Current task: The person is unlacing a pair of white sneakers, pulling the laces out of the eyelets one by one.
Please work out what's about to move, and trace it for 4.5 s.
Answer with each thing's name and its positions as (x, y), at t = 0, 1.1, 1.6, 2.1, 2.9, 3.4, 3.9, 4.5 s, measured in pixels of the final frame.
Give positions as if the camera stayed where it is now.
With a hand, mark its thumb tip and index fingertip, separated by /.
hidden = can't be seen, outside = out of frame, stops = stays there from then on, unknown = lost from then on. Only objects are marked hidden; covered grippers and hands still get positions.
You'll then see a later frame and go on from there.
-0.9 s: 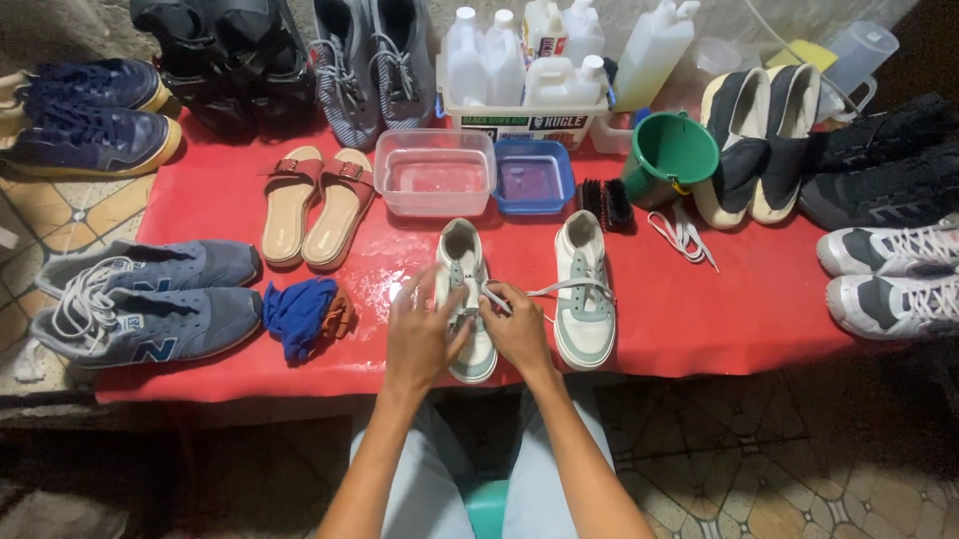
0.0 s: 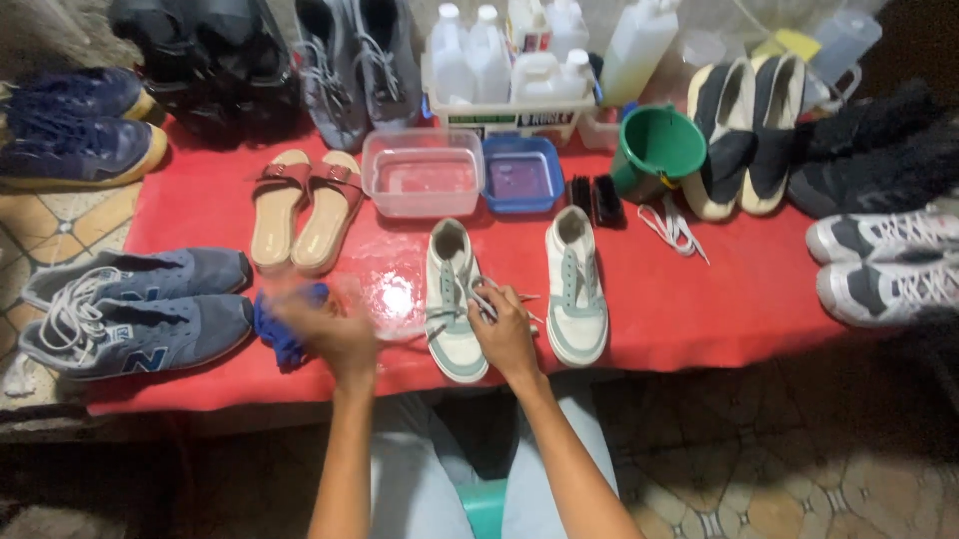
white shoelace: (457, 311) (454, 324) (451, 190) (388, 276) (535, 268) (507, 269) (472, 270) (423, 273)
left hand: (357, 278)/(349, 276) (397, 252)/(392, 228) (441, 72)/(428, 16) (304, 200)/(303, 186) (479, 367)/(456, 274) (481, 364)/(460, 273) (482, 366)/(461, 275) (385, 290)/(411, 310)
right hand: (473, 303)/(476, 292) (487, 237)/(476, 244) (526, 181)/(518, 162) (485, 308)/(472, 304) (603, 225)/(608, 240) unknown

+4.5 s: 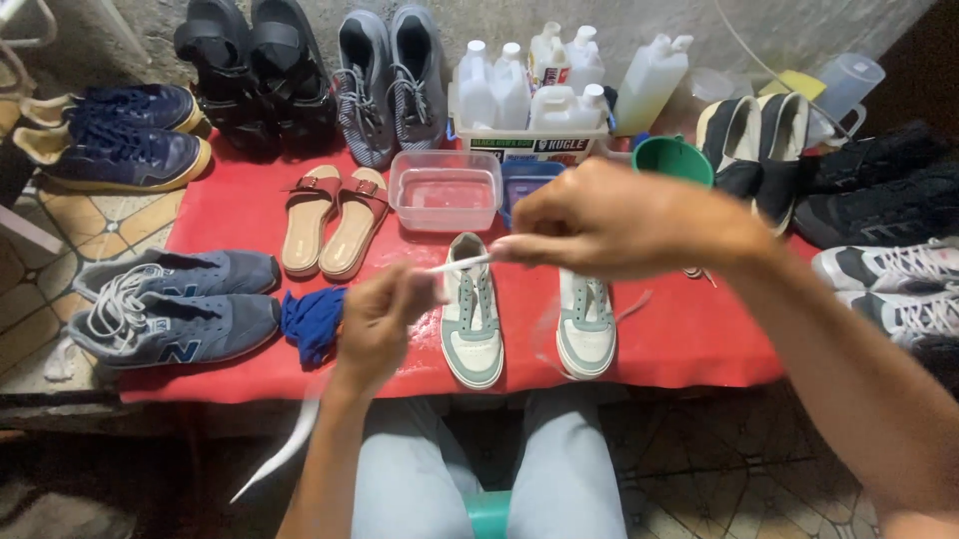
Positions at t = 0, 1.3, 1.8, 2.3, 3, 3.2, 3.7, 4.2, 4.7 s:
white shoelace: (457, 265) (550, 148) (420, 139) (330, 132) (349, 273) (363, 293) (480, 294) (486, 288) (477, 259)
left hand: (422, 280)/(442, 302) outside unknown
right hand: (501, 253)/(516, 269) (455, 0)/(479, 69) (502, 90)/(425, 135) (455, 230)/(446, 247) (495, 268)/(503, 294) (490, 264)/(498, 293) (483, 251)/(485, 282) (495, 253)/(493, 282) (547, 267)/(539, 290)

